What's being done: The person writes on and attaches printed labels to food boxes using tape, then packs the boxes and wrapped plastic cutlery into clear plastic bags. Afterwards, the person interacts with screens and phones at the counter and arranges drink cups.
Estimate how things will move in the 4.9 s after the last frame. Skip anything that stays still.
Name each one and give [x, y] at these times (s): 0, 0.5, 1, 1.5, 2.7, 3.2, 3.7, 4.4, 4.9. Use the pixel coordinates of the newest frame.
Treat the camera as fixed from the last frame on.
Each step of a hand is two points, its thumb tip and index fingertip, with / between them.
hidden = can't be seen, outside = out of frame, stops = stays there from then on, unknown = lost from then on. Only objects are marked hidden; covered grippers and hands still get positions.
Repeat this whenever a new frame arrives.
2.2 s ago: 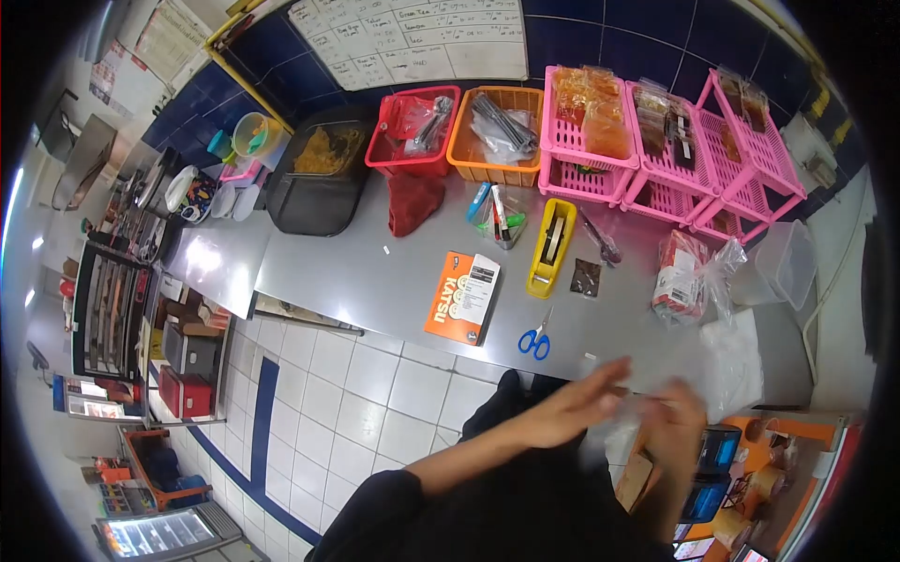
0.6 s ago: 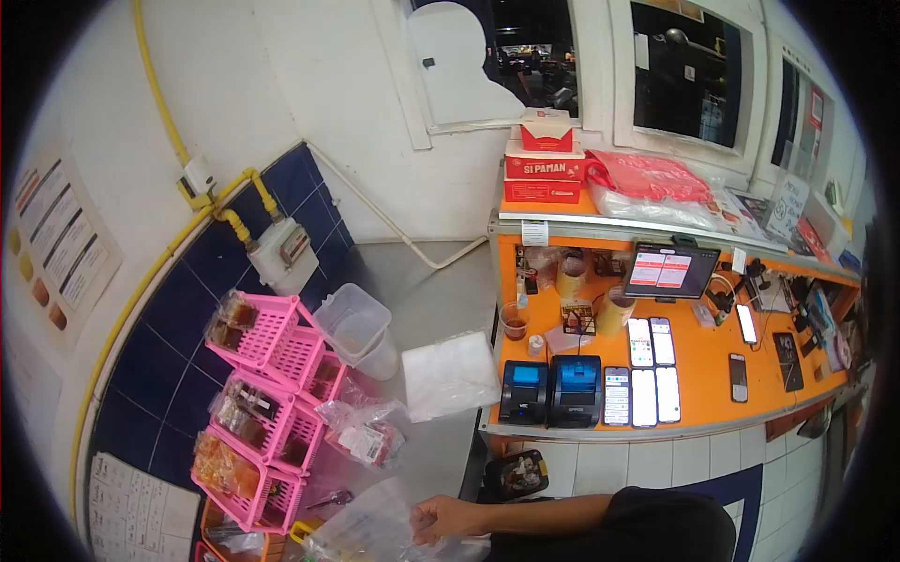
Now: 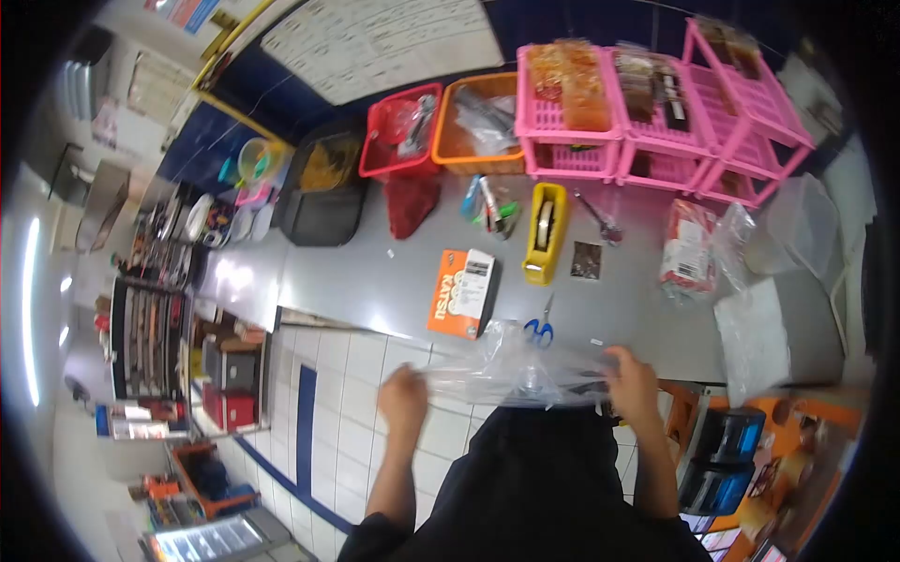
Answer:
orange Katsu food box: [461, 292] [461, 292] [449, 290] [383, 419] [491, 310] [491, 310] [491, 310] [446, 311] [414, 281]
clear plastic bag: [509, 372] [398, 417] [348, 416] [321, 375] [487, 343] [487, 343] [487, 343] [434, 311] [393, 277]
left hand: [425, 382]/[420, 389] [374, 434]/[362, 412] [313, 415]/[314, 411] [314, 393]/[323, 379] unknown
right hand: [598, 376]/[602, 355] [422, 401]/[397, 390] [420, 286]/[449, 248] [343, 403]/[336, 373] unknown

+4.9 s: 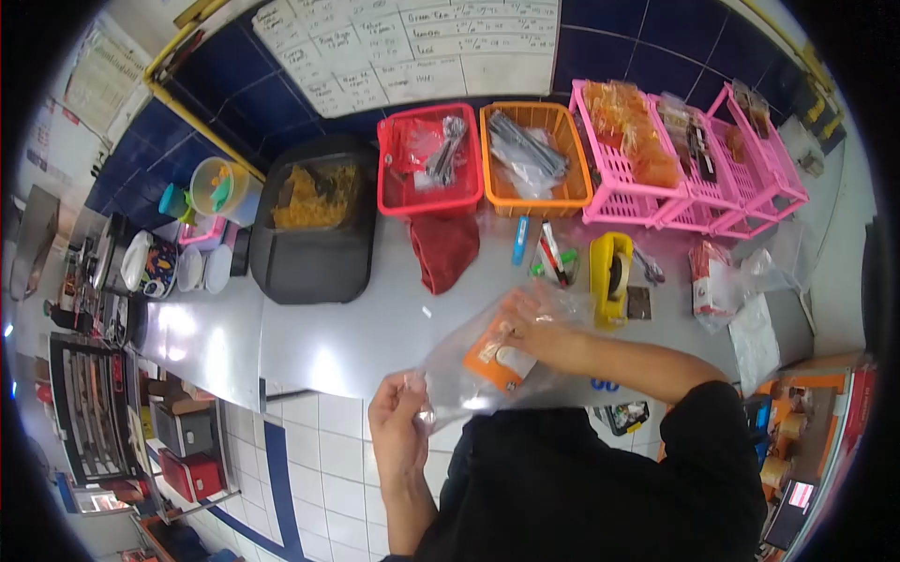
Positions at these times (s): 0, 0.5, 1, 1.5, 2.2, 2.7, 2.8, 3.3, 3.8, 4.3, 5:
orange Katsu food box: [503, 353] [505, 336] [505, 336] [505, 336] [505, 336] [497, 354] [496, 353] [507, 360] [502, 357] [481, 362] [490, 346]
clear plastic bag: [495, 357] [503, 310] [494, 336] [490, 341] [480, 365] [488, 367] [487, 368] [494, 370] [490, 369] [493, 365] [480, 352]
left hand: [418, 383]/[418, 377] [473, 355]/[466, 344] [432, 371]/[435, 365] [442, 388]/[440, 381] [439, 402]/[437, 401] [437, 402]/[437, 402] [439, 402]/[437, 402] [442, 404]/[442, 404] [411, 413]/[402, 394] [438, 404]/[413, 368] [496, 348]/[483, 317]
right hand: [535, 348]/[498, 338] [514, 160]/[523, 164] [527, 151]/[532, 149] [545, 128]/[552, 130] [491, 416]/[482, 413] [520, 375]/[468, 340] [510, 372]/[462, 334] [538, 371]/[478, 336] [548, 355]/[523, 337] [565, 315]/[548, 259] [460, 433]/[442, 393]

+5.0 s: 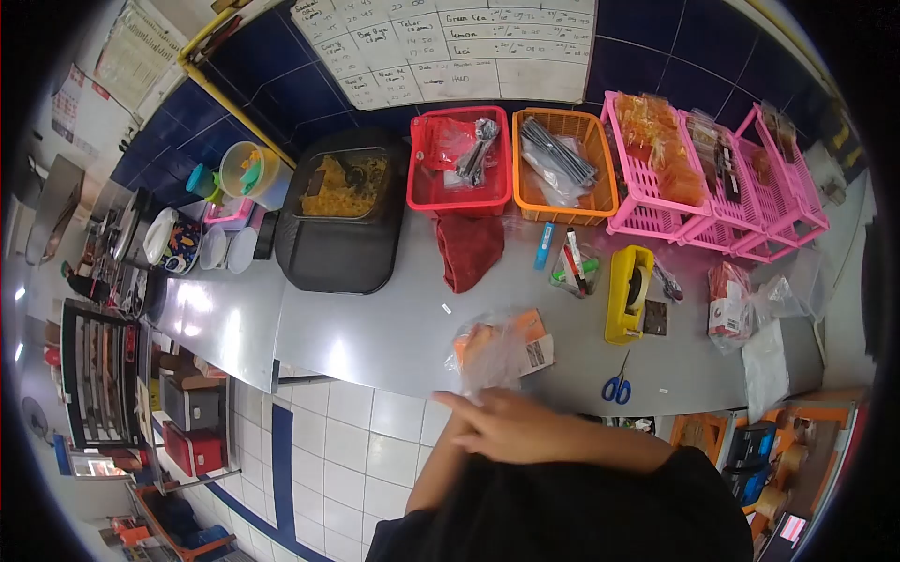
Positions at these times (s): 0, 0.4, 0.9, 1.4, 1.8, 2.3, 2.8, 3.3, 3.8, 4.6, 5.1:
orange Katsu food box: [506, 347] [504, 342] [499, 370] [529, 354] [574, 335] [580, 335] [600, 330] [566, 336] [561, 338] stops
clear plastic bag: [496, 353] [489, 335] [515, 350] [522, 377] [542, 362] [545, 355] [557, 361] [557, 351] [569, 333] stops
left hand: [512, 351]/[502, 319] [517, 332]/[510, 315] [518, 425]/[503, 383] [466, 372]/[483, 376] [562, 278]/[553, 278] [568, 267]/[552, 262] [538, 329]/[540, 322] [544, 370]/[545, 366] [554, 365]/[556, 366] stops
right hand: [470, 429]/[456, 388] [499, 376]/[499, 321] [532, 312]/[504, 312] [534, 374]/[512, 358] [545, 364]/[548, 334] [556, 367]/[569, 343] [571, 382]/[563, 361] [561, 374]/[568, 355] [569, 354]/[562, 357] stops

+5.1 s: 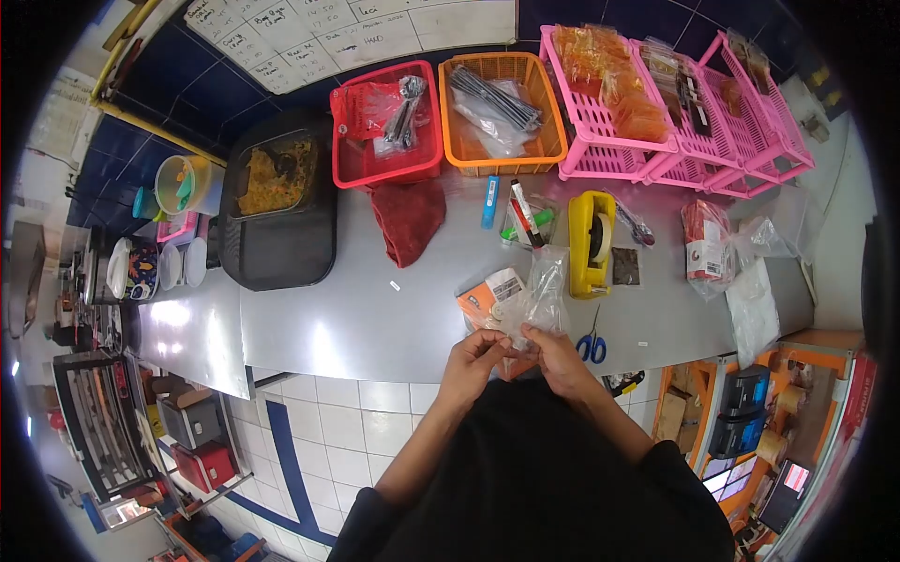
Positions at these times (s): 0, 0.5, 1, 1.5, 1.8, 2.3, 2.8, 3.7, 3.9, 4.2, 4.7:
orange Katsu food box: [498, 315] [496, 310] [498, 332] [478, 319] [490, 337] [606, 462] [723, 434] [746, 502] [766, 454] [782, 404] [795, 361]
clear plastic bag: [523, 306] [522, 304] [511, 361] [503, 338] [491, 368] [622, 442] [720, 435] [747, 500] [767, 456] [784, 414] [806, 373]
bagged red and white food box: [707, 246] [707, 246] [707, 246] [707, 246] [707, 246] [707, 246] [707, 246] [708, 259] [710, 253] [724, 261] [710, 244]
left hand: [507, 342]/[510, 342] [505, 346]/[502, 337] [455, 301]/[449, 297] [473, 350]/[485, 335] [479, 359]/[491, 342] [610, 423]/[613, 416] [648, 394]/[646, 381] [732, 254]/[720, 228] [725, 245]/[717, 224] [741, 250]/[735, 232] [723, 252]/[722, 224]
right hand: [527, 327]/[517, 319] [525, 321]/[513, 322] [528, 365]/[521, 356] [521, 349]/[510, 339] [503, 387]/[501, 361] [626, 440]/[628, 423] [709, 455]/[714, 441] [751, 505]/[751, 495] [770, 463]/[772, 453] [784, 436]/[784, 422] [804, 393]/[803, 384]

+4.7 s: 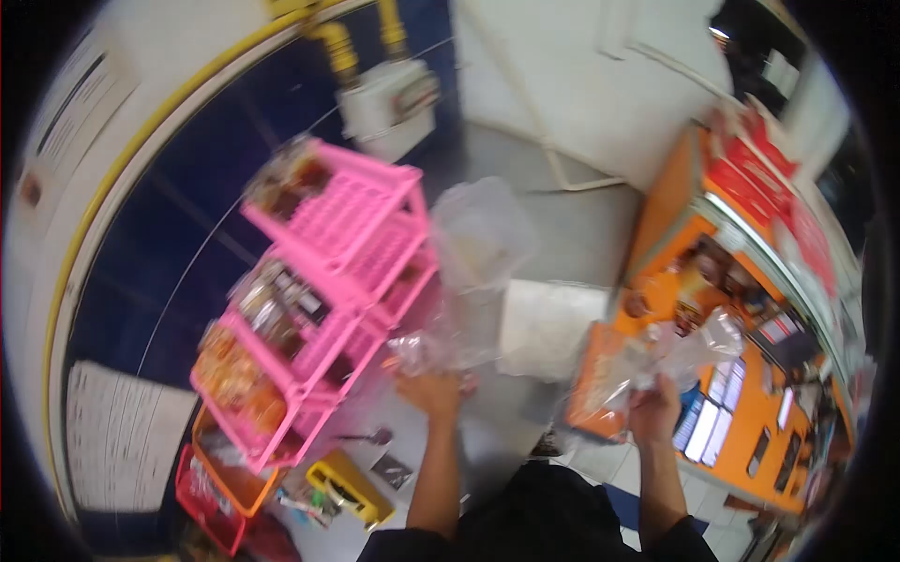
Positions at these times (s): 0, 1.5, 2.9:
orange Katsu food box: [605, 382] [583, 230] [583, 230]
clear plastic bag: [636, 368] [612, 260] [612, 260]
bagged red and white food box: [436, 365] [467, 398] hidden
left hand: [445, 369]/[417, 352] [473, 373]/[464, 375] [603, 216]/[604, 218]
right hand: [662, 373]/[654, 361] [621, 448]/[612, 431] [679, 327]/[693, 293]

